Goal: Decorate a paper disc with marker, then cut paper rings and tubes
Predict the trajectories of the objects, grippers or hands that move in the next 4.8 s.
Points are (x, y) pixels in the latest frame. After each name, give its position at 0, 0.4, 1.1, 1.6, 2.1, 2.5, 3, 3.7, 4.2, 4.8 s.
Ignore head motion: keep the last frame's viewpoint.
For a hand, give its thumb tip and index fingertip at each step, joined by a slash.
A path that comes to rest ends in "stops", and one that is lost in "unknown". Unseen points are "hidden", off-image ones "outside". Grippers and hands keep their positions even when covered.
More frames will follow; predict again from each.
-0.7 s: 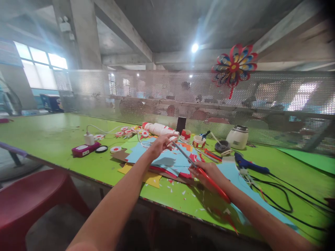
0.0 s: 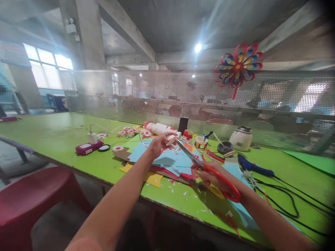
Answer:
left hand: (168, 142)/(177, 135) (168, 142)/(177, 136) (169, 143)/(178, 136) (169, 143)/(178, 136) (169, 143)/(178, 137) (170, 143)/(178, 137) (174, 142)/(177, 133) (183, 146)/(178, 135) stops
right hand: (196, 171)/(192, 172) (196, 169)/(210, 187) (196, 167)/(209, 186) (196, 167)/(209, 186) (195, 167)/(208, 185) (196, 168)/(207, 183) (195, 167)/(200, 180) (193, 166)/(191, 164) (198, 167)/(194, 160) (199, 168)/(196, 167)

